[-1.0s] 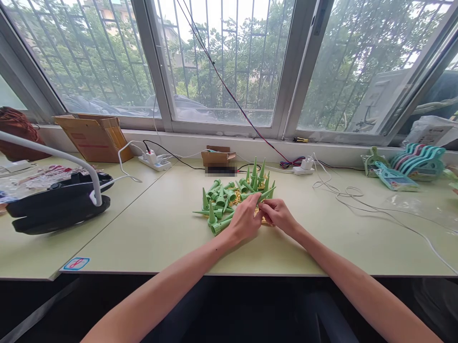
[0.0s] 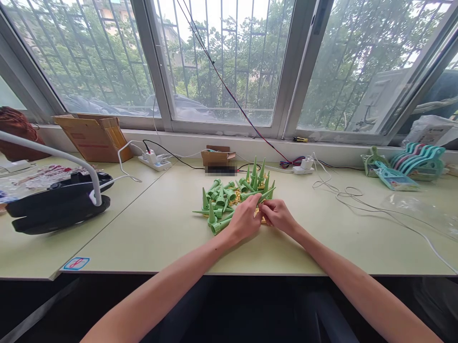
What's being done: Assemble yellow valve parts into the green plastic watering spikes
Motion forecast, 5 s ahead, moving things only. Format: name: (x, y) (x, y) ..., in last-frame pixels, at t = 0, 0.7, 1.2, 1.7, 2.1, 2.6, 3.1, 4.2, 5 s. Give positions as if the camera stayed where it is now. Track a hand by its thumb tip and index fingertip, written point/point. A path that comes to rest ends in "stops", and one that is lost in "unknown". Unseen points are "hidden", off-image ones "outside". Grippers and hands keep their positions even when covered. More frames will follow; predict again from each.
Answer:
left hand: (259, 211)/(264, 197) (259, 211)/(264, 198) (261, 209)/(264, 195) (259, 212)/(264, 199) (259, 212)/(264, 197) (260, 210)/(262, 195) (259, 209)/(262, 195) (262, 210)/(264, 196) (267, 204)/(264, 197)
right hand: (260, 205)/(267, 218) (260, 207)/(269, 219) (259, 203)/(265, 216) (260, 206)/(269, 219) (260, 206)/(269, 218) (259, 204)/(266, 218) (258, 203)/(267, 217) (259, 201)/(267, 216) (267, 192)/(269, 215)

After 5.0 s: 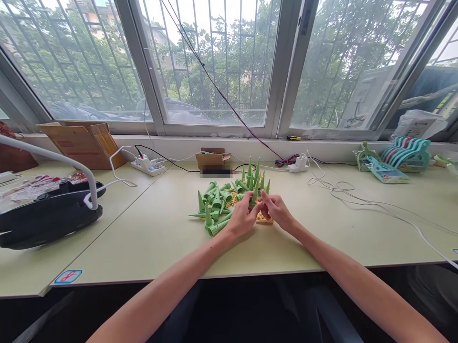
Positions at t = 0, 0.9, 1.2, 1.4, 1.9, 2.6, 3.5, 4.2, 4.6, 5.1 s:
green plastic watering spike: (255, 196) (254, 196) (257, 195) (256, 194) (256, 201) (247, 201) (243, 198) (246, 200) (246, 199) hidden
left hand: (264, 204)/(261, 197) (265, 200)/(260, 198) (258, 194)/(259, 203) (258, 195)/(257, 201) (259, 204)/(256, 207) (251, 206)/(251, 206) (248, 197)/(246, 191) (262, 210)/(265, 212) (257, 209)/(256, 216) (259, 207)/(259, 208)
right hand: (263, 192)/(266, 214) (262, 192)/(263, 214) (263, 191)/(259, 210) (264, 191)/(259, 208) (260, 193)/(262, 208) (257, 197)/(258, 209) (256, 208)/(258, 212) (259, 213)/(259, 217) (258, 211)/(263, 214) (258, 204)/(258, 206)

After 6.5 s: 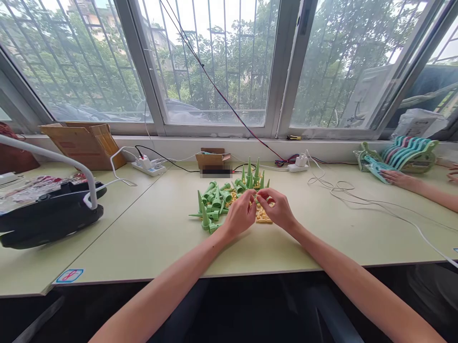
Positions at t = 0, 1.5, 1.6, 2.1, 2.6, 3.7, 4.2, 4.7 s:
right hand: (259, 197)/(256, 197) (259, 197)/(259, 200) (259, 197)/(259, 201) (258, 198)/(257, 201) (256, 199)/(255, 202) (257, 198)/(261, 206) (256, 199)/(257, 204) (255, 200)/(256, 205)

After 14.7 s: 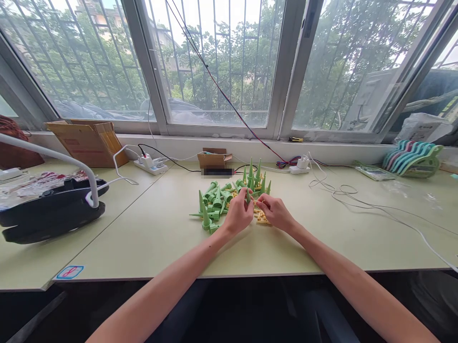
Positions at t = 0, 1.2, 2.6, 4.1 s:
green plastic watering spike: (248, 197) (249, 198) (252, 202) (237, 211)
left hand: (253, 202)/(254, 197) (253, 201)/(255, 196) (260, 201)/(260, 204) (271, 229)/(264, 236)
right hand: (258, 203)/(260, 208) (255, 205)/(257, 207) (259, 203)/(265, 209) (259, 189)/(260, 192)

